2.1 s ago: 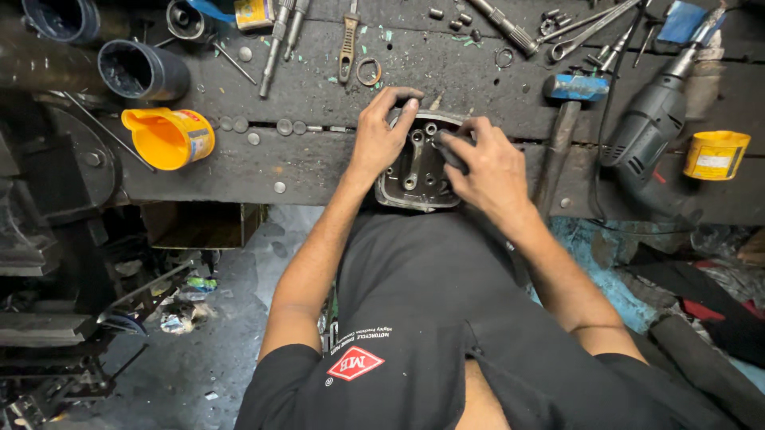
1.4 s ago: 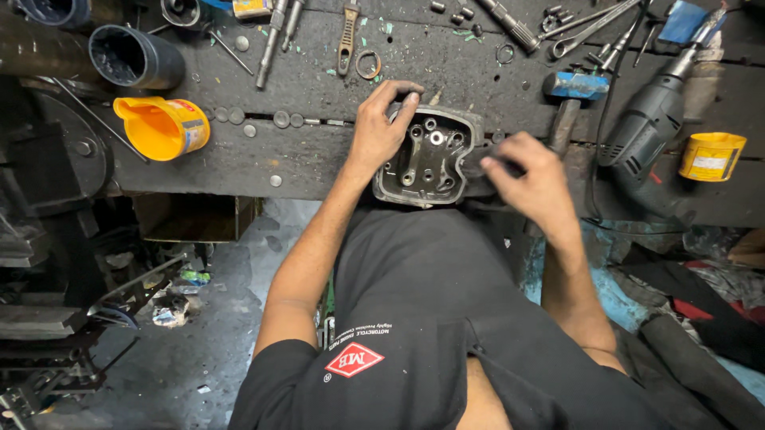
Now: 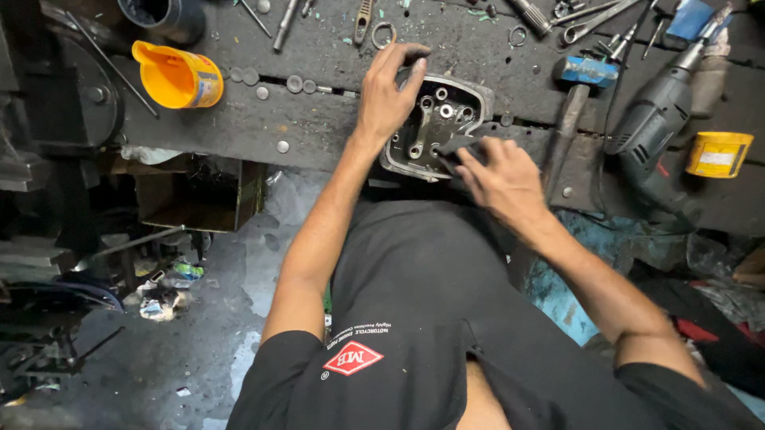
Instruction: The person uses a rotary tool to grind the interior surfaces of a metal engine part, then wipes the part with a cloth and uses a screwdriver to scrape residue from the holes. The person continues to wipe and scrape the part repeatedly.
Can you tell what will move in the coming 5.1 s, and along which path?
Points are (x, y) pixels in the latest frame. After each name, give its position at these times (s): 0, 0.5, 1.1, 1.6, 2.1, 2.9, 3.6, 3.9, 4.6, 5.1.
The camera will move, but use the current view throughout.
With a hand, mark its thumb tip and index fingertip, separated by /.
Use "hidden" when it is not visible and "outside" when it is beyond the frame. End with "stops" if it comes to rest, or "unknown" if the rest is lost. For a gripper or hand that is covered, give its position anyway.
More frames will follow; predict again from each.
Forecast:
dark grey cloth rag: (460, 152) (473, 182) (446, 215) (448, 208) (464, 161) (511, 159) (466, 163) (452, 159) (452, 160) (460, 149)
left hand: (421, 62)/(422, 51) (443, 172)/(442, 161) (437, 212)/(444, 196) (423, 225)/(445, 221) (405, 115)/(403, 104) (409, 108)/(420, 91) stops
right hand: (462, 172)/(464, 153) (471, 189)/(489, 172) (441, 229)/(428, 206) (470, 238)/(451, 215) (470, 189)/(464, 157) (515, 161)/(510, 145) (462, 187)/(458, 160) (445, 183)/(442, 149) (454, 186)/(444, 157) (447, 182)/(447, 146)

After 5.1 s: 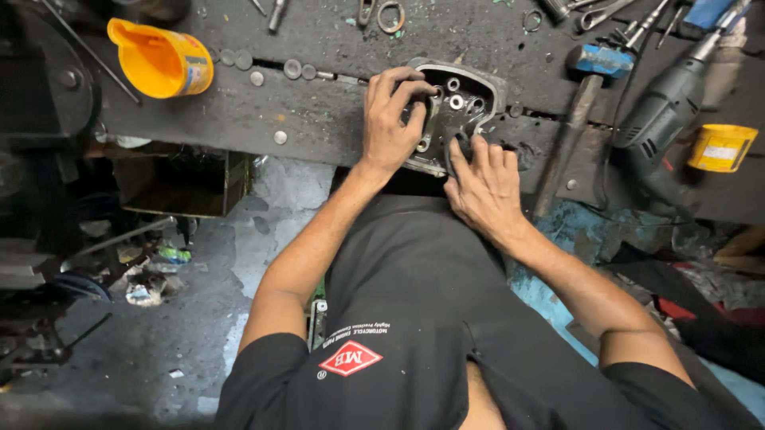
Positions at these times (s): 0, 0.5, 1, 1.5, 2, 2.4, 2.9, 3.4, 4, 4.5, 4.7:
dark grey cloth rag: (466, 147) (514, 175) (517, 210) (456, 157) (450, 155) (449, 163) (448, 155) (444, 157) (448, 160) (447, 156) (449, 162)
left hand: (420, 104)/(428, 90) (476, 190)/(472, 182) (454, 195)/(452, 193) (430, 110)/(434, 90) (428, 106)/(429, 86) (422, 104)/(413, 74) (424, 105)/(410, 69) (429, 110)/(407, 68) (427, 106)/(407, 67) (427, 108)/(412, 72) (426, 108)/(413, 72)
right hand: (450, 181)/(454, 143) (527, 168)/(513, 168) (534, 227)/(516, 215) (458, 182)/(448, 152) (460, 183)/(459, 179) (463, 185)/(460, 180) (460, 185)/(459, 180) (460, 184)/(457, 181) (464, 186)/(457, 174) stops

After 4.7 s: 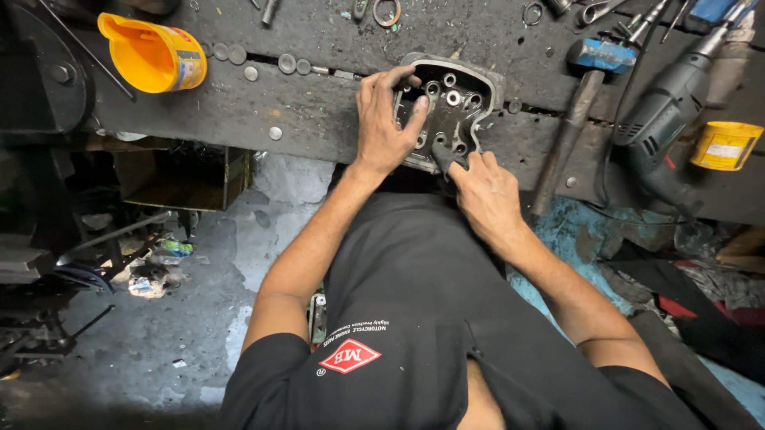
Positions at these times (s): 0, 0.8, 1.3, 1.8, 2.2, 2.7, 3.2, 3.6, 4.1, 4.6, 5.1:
dark grey cloth rag: (445, 160) (443, 162) (491, 202) (510, 210) (491, 176) (487, 166) (487, 166) (487, 166) (429, 124) (506, 85) (490, 87)
green-handled screwdriver: hidden hidden hidden hidden outside outside outside (603, 140) (587, 147) (607, 159) (617, 170)
left hand: (424, 103)/(410, 67) (420, 102)/(408, 71) (454, 165)/(465, 143) (408, 171)/(399, 154) (435, 99)/(429, 72) outside outside (479, 108)/(496, 77) (411, 127)/(417, 111) (459, 130)/(485, 100) (450, 133)/(458, 111)
right hand: (465, 181)/(453, 166) (462, 184)/(456, 173) (476, 221)/(477, 178) (472, 210)/(482, 195) (454, 171)/(454, 163) (508, 160)/(506, 142) (556, 142)/(583, 111) (577, 111)/(580, 103) (563, 121)/(562, 118) (584, 129)/(580, 127) (605, 156)/(593, 157)

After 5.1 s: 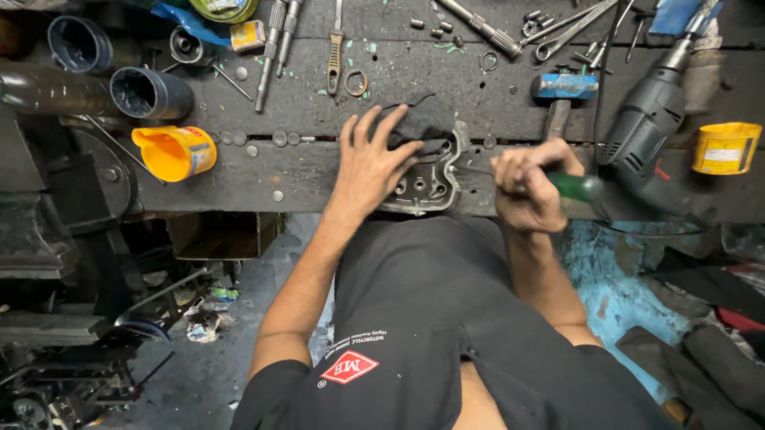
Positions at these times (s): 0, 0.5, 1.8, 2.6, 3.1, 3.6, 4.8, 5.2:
dark grey cloth rag: (412, 129) (406, 127) (407, 143) (375, 137) (370, 151) (381, 150) (397, 148) (397, 148)
green-handled screwdriver: (556, 183) (501, 125) (449, 95) (424, 119) (449, 105) (459, 100) (469, 95) (481, 88)
left hand: (414, 166)/(416, 146) (403, 162)/(402, 146) (417, 122)/(413, 83) (426, 131)/(448, 111) (445, 140)/(440, 106) (455, 151)/(456, 100) (476, 115)/(480, 109) (499, 104)/(492, 106)
right hand: (536, 173)/(531, 174) (477, 114)/(475, 120) (420, 92)/(426, 82) (375, 78)/outside (447, 126)/(452, 105) (445, 108)/(474, 101) (458, 114)/(494, 104) (543, 69)/(537, 76)

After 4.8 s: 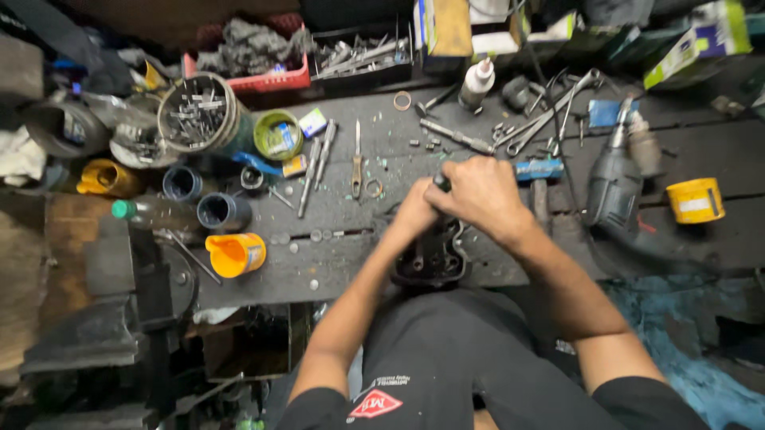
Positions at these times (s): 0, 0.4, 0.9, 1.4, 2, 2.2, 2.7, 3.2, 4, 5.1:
dark grey cloth rag: (390, 220) (390, 220) (407, 220) (407, 215) (410, 214) (440, 209) (459, 211) (446, 218) (422, 220) (468, 192)
green-handled screwdriver: (441, 183) (450, 178) (462, 194) (453, 193) (455, 190) (448, 176) (453, 182) (461, 187) (337, 207) (350, 176)
left hand: (453, 200)/(456, 196) (465, 186)/(462, 190) (466, 172)/(465, 189) (463, 194)/(458, 190) (466, 187)/(461, 189) (461, 139)/(438, 184) (439, 162)/(454, 180) (469, 165)/(458, 189) (341, 194)/(359, 207) (387, 169)/(385, 139)
right hand: (429, 190)/(455, 182) (483, 156)/(483, 162) (453, 217)/(464, 192) (455, 214)/(463, 185) (446, 220)/(459, 190) (447, 222)/(460, 193) (450, 227)/(461, 194) (441, 227)/(446, 198) (432, 221)/(438, 209) (484, 209)/(491, 209)

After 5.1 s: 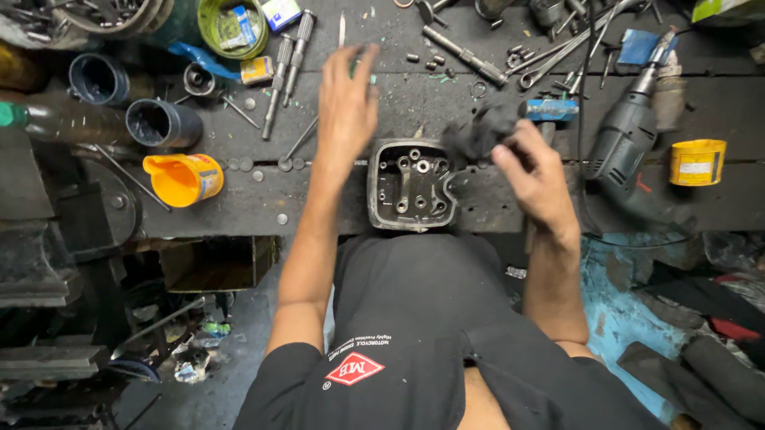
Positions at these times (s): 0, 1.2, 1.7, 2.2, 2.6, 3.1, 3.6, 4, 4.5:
dark grey cloth rag: (478, 135) (433, 193) (470, 222) (433, 168) (439, 175) (434, 170) (452, 203) (457, 225) (456, 199)
left hand: (378, 90)/(380, 47) (389, 152)/(394, 143) (387, 152)/(392, 145) (389, 150)/(394, 144) (391, 152)/(396, 145) (392, 153)/(397, 147) (432, 209)/(435, 185) (428, 237)/(422, 219) (395, 144)/(388, 127)
right hand: (492, 157)/(500, 158) (435, 187)/(437, 174) (458, 228)/(456, 225) (433, 190)/(427, 167) (441, 188)/(431, 176) (438, 194)/(435, 171) (456, 218)/(458, 209) (485, 233)/(474, 214) (456, 195)/(459, 189)

